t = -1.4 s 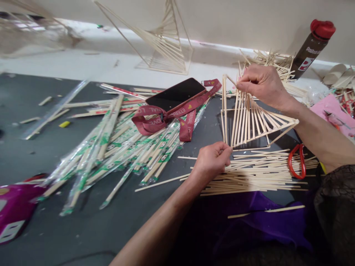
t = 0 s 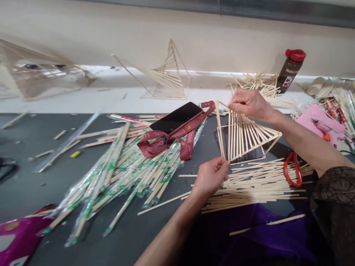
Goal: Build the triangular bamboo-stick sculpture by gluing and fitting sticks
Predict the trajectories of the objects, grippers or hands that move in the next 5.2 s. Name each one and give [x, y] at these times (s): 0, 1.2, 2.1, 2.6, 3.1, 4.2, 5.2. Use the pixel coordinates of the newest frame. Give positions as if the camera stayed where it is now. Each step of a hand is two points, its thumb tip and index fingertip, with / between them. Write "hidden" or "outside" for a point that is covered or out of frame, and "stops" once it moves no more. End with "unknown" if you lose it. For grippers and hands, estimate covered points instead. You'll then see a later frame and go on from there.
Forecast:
single bamboo stick: [230, 135] [230, 135] [229, 134] [274, 153] [243, 223] [243, 216] [245, 217]
pink hot glue gun: [324, 129] [324, 129] [324, 129] [324, 129] [324, 129] [324, 129] outside
right hand: [230, 105]/[232, 112] [231, 104]/[233, 111] [231, 101]/[232, 108] [289, 101]/[282, 105] [245, 189]/[241, 191] [331, 142]/[330, 145] outside

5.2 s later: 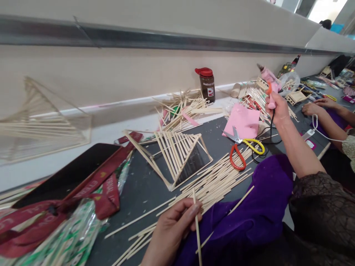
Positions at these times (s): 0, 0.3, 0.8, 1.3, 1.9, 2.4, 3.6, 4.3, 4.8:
single bamboo stick: [197, 228] [196, 224] [182, 228] [169, 216] [169, 209] [175, 208] [177, 211] [177, 213] [177, 214]
pink hot glue gun: [270, 83] [266, 65] [224, 119] [196, 141] [190, 153] stops
left hand: [203, 202]/[200, 214] [200, 202]/[199, 216] [183, 196]/[183, 205] [165, 197]/[175, 195] [153, 202]/[174, 194] [159, 200]/[178, 194] stops
right hand: [269, 93]/[266, 98] [269, 80]/[258, 79] [236, 126]/[224, 131] [205, 147]/[202, 152] [198, 158]/[195, 164] [198, 161]/[202, 164] stops

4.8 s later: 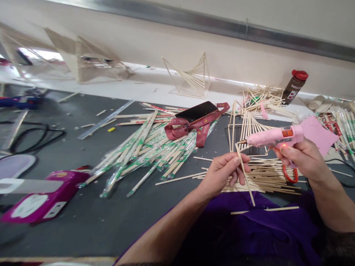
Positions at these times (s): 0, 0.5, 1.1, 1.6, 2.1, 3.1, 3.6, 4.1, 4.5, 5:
single bamboo stick: [245, 174] [244, 175] [243, 175] [237, 164] [199, 136] [200, 137] stops
pink hot glue gun: [276, 139] [275, 138] [275, 137] [288, 133] [272, 142] [269, 146] stops
left hand: [242, 159]/[249, 162] [241, 158]/[248, 162] [241, 157]/[248, 161] [232, 148]/[237, 150] [182, 124]/[189, 125] [182, 125]/[189, 125] [184, 125]/[192, 126] stops
right hand: [279, 148]/[279, 152] [278, 147]/[278, 152] [278, 146]/[278, 150] [288, 144]/[283, 149] [276, 154]/[275, 159] [272, 159]/[264, 157] unknown

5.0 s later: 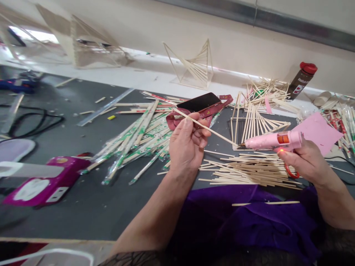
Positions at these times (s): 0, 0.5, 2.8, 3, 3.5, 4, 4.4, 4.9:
single bamboo stick: [205, 127] [205, 127] [222, 134] [223, 132] [230, 118] [230, 116] [228, 118] [237, 126]
pink hot glue gun: [276, 141] [274, 141] [332, 141] [329, 141] [324, 138] stops
left hand: [189, 115]/[197, 116] [189, 115]/[196, 116] [214, 123]/[219, 126] [216, 118]/[223, 122] [226, 97]/[228, 104] [234, 110]/[233, 108] [233, 113]/[227, 110] [242, 116]/[234, 118]
right hand: [277, 153]/[269, 149] [276, 152]/[268, 149] [332, 149]/[336, 146] [330, 149]/[336, 149] [282, 167]/[276, 167] [240, 182]/[236, 186] [245, 180]/[241, 185] [263, 111]/[259, 118]

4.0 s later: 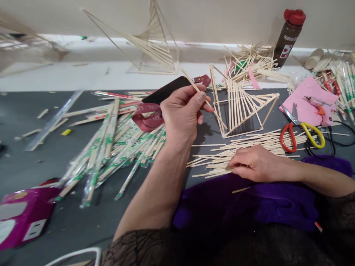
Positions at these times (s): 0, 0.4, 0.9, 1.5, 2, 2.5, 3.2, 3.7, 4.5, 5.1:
single bamboo stick: [204, 99] [205, 103] [215, 111] [223, 105] [238, 102] [239, 105] [237, 110] [236, 112] [235, 111] [233, 111]
left hand: [208, 90]/[205, 89] [208, 95]/[200, 92] [218, 96]/[209, 101] [223, 83]/[215, 91] [214, 72]/[218, 92] [219, 82]/[216, 62] [223, 80]/[222, 69] [222, 80]/[222, 70] stops
right hand: [233, 171]/[231, 175] [239, 167]/[236, 173] [243, 85]/[240, 94] [214, 75]/[220, 83] [228, 80]/[236, 82] [230, 86]/[235, 88] [227, 89]/[232, 91] [227, 90]/[233, 91] [227, 88]/[230, 93] [224, 86]/[228, 91]

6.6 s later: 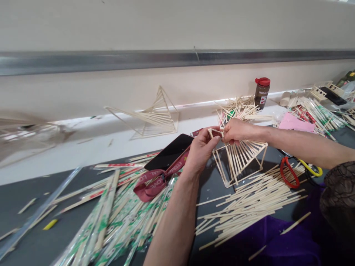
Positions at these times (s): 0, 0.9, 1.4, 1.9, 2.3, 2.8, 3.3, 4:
single bamboo stick: [230, 160] [229, 158] [229, 157] [228, 158] [228, 160] [228, 163] [230, 164] [226, 173]
left hand: [222, 138]/[221, 130] [221, 137]/[222, 130] [221, 137]/[222, 129] [221, 137]/[222, 130] [222, 138]/[222, 130] [222, 138]/[220, 130] [227, 180]/[221, 191] [229, 202]/[223, 216]
right hand: [225, 142]/[228, 144] [226, 141]/[227, 142] [226, 142]/[227, 142] [224, 142]/[228, 143] [223, 143]/[229, 144] [226, 130]/[233, 132] unknown

